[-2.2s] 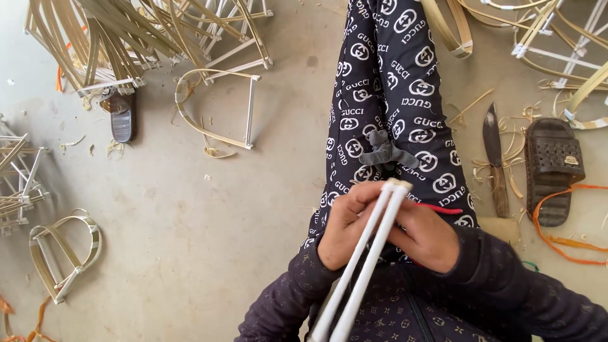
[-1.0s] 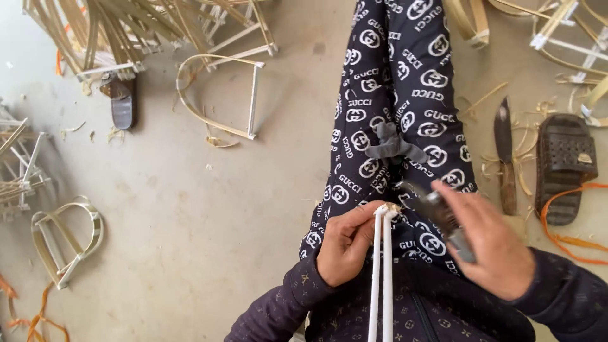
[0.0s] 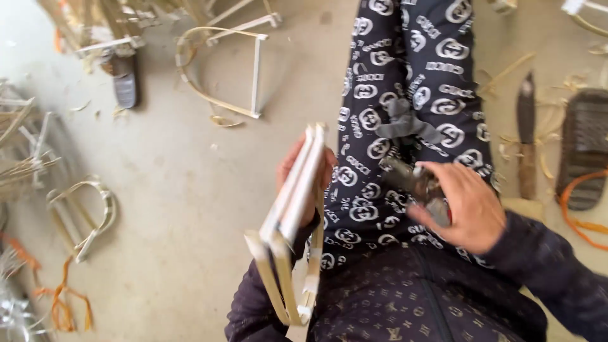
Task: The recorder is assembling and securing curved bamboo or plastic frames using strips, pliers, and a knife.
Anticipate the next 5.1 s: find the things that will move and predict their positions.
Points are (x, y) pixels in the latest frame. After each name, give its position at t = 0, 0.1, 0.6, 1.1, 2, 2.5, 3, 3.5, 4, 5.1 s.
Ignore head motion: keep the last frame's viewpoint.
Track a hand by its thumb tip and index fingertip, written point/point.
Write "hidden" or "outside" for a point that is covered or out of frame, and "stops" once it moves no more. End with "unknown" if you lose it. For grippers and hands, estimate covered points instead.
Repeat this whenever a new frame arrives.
curved bamboo frame with white crossbars: (290, 228) (275, 214) (408, 144) (469, 158) hidden hidden hidden hidden hidden hidden
curved bamboo frame with white crossbars: (221, 70) (221, 70) (221, 70) (221, 70) (221, 70) (236, 101) (239, 89) (365, 150) (332, 166) (350, 209)
red-handled pruning shears: (420, 185) (393, 203) (393, 203) (393, 203) (393, 203) (393, 203) (393, 203) (393, 203) (393, 203) (462, 147)
left hand: (320, 156)/(325, 134) (290, 135)/(294, 114) (329, 209)/(327, 141) (381, 263)/(388, 252) (266, 112)/(242, 97) (257, 119)/(261, 105) (249, 125)/(246, 112) (329, 216)/(340, 191) (260, 122)/(251, 95) (298, 147)/(298, 122)
right hand: (415, 199)/(429, 172) (403, 244)/(405, 172) (450, 167)/(441, 141) (447, 168)/(439, 144) (527, 68)/(510, 55) (428, 112)/(412, 104) (430, 111)/(412, 102) (396, 107)/(387, 92) (406, 202)/(404, 156) (434, 184)/(426, 139)

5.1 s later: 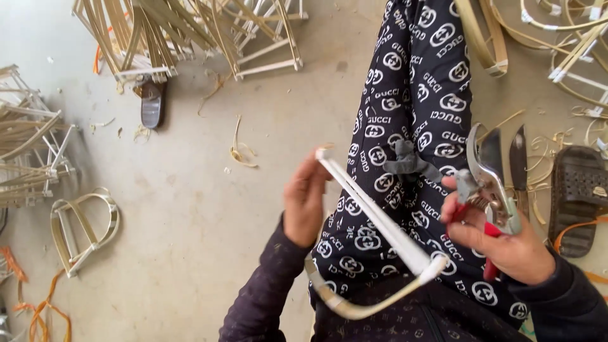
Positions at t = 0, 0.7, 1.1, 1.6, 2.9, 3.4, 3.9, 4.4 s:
curved bamboo frame with white crossbars: (372, 237) (382, 265) (418, 275) (361, 217) (459, 233) (371, 219) (427, 251) (400, 248)
red-handled pruning shears: (486, 195) (468, 198) (531, 216) (408, 223) stops
wooden-handled knife: (520, 176) (520, 176) (520, 176) (520, 176) (478, 288) (478, 277) (508, 290) (524, 290)
left hand: (330, 173)/(334, 150) (426, 220)/(434, 199) (408, 224)/(426, 208) (316, 156)/(326, 135) (320, 179)/(340, 208) (374, 236)/(388, 225) (365, 236)/(381, 234) (356, 236)/(373, 238)
right hand: (452, 227)/(447, 184) (441, 231)/(446, 183) (506, 226)/(523, 183) (447, 249)/(454, 195) (433, 250)/(405, 196) (416, 220)/(399, 196) (428, 229)/(410, 203) (425, 233)/(405, 227)

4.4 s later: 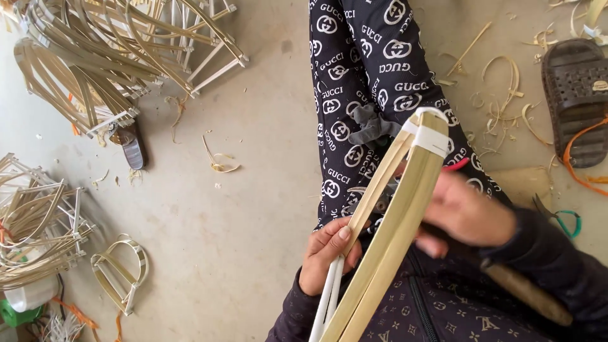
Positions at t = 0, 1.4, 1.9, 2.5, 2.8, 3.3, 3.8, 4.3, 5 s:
curved bamboo frame with white crossbars: (389, 228) (416, 234) (416, 226) (419, 225) (406, 224) (457, 231) (463, 227) (465, 226) (458, 225)
wooden-handled knife: (489, 266) (453, 278) (462, 277) (457, 282) (455, 280) (401, 259) (407, 274) (408, 268) (399, 270)
left hand: (346, 228)/(365, 223) (346, 232)/(364, 226) (348, 229)/(367, 225) (349, 224)/(367, 223) (348, 223)/(366, 223) (374, 243)/(387, 220) (377, 246)/(390, 219) (376, 244)/(388, 220) (370, 244)/(380, 217)
right hand: (409, 207)/(390, 204) (390, 233)/(366, 216) (398, 225)/(376, 206) (389, 236)/(366, 212) (392, 229)/(370, 212) (402, 235)/(376, 204) (416, 236)/(391, 209) (419, 224)/(395, 197) (407, 231)/(384, 212)

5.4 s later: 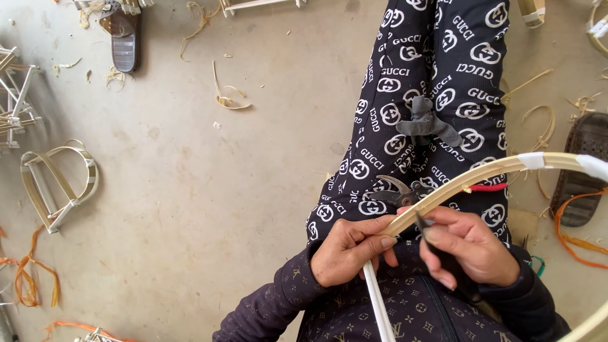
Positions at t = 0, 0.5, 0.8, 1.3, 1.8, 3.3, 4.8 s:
curved bamboo frame with white crossbars: (489, 247) (447, 239) (421, 233) (388, 244) (410, 265) (415, 282) (369, 249)
wooden-handled knife: (461, 277) (481, 282) (486, 273) (474, 284) (431, 261) (421, 269) (391, 212)
left hand: (388, 239)/(404, 217) (376, 235)/(393, 219) (366, 234)/(382, 219) (378, 228)/(394, 213) (398, 236)/(409, 212) (379, 264)/(392, 239) (371, 234)/(384, 215)
right hand: (431, 232)/(402, 212) (428, 214)/(404, 191) (435, 208)/(418, 184) (431, 217)/(410, 201) (413, 235)/(396, 204) (415, 251)/(396, 241) (395, 237)/(419, 198)

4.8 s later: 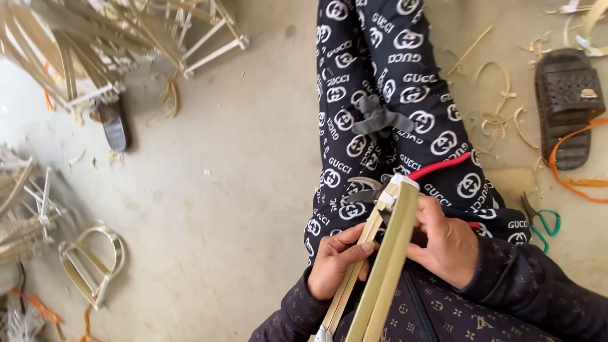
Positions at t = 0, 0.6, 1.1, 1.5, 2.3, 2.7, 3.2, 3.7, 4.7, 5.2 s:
curved bamboo frame with white crossbars: (372, 261) (306, 208) (383, 243) (378, 266) (375, 281) (370, 276) (375, 275) (367, 275) (367, 256) (340, 206)
wooden-handled knife: (388, 220) (445, 245) (501, 269) (388, 235) (387, 239) (373, 237) (381, 236) (383, 231) (399, 194) (408, 174)
left hand: (370, 246)/(381, 225) (364, 203)/(375, 189) (363, 209)/(378, 193) (363, 236)/(380, 219) (350, 254)/(363, 234) (349, 252)/(362, 233) (352, 253)/(365, 233) (350, 252)/(364, 235) (361, 232)/(374, 218) (355, 218)/(367, 211)
right hand: (398, 244)/(411, 201) (408, 170)/(395, 143) (428, 212)/(416, 202) (387, 236)/(376, 216) (385, 247)/(374, 234) (373, 245)/(362, 231) (381, 245)/(369, 232) (382, 238)/(372, 232) (395, 231)/(385, 204) (400, 185)/(396, 133)

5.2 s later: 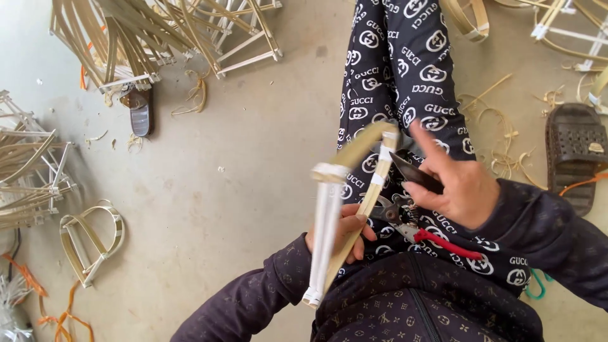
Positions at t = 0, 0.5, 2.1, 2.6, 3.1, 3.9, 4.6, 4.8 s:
curved bamboo frame with white crossbars: (347, 204) (384, 120) hidden hidden hidden hidden hidden hidden
wooden-handled knife: (418, 176) (480, 201) hidden hidden hidden hidden hidden (469, 129)
bunch of curved bamboo frames: (161, 38) (161, 38) outside outside outside (215, 54) stops
crossed bamboo frame with white ties: hidden hidden hidden hidden hidden hidden (250, 148) (263, 148)
left hand: (361, 217)/(373, 212) (336, 199)/(380, 214) (135, 28)/(104, 38) (147, 14)/(74, 15) (192, 41)/(166, 20) (269, 124)/(250, 96) (242, 137)/(240, 126) (284, 189)/(284, 181)
right hand: (409, 187)/(409, 135) (431, 139)/(402, 147) unknown

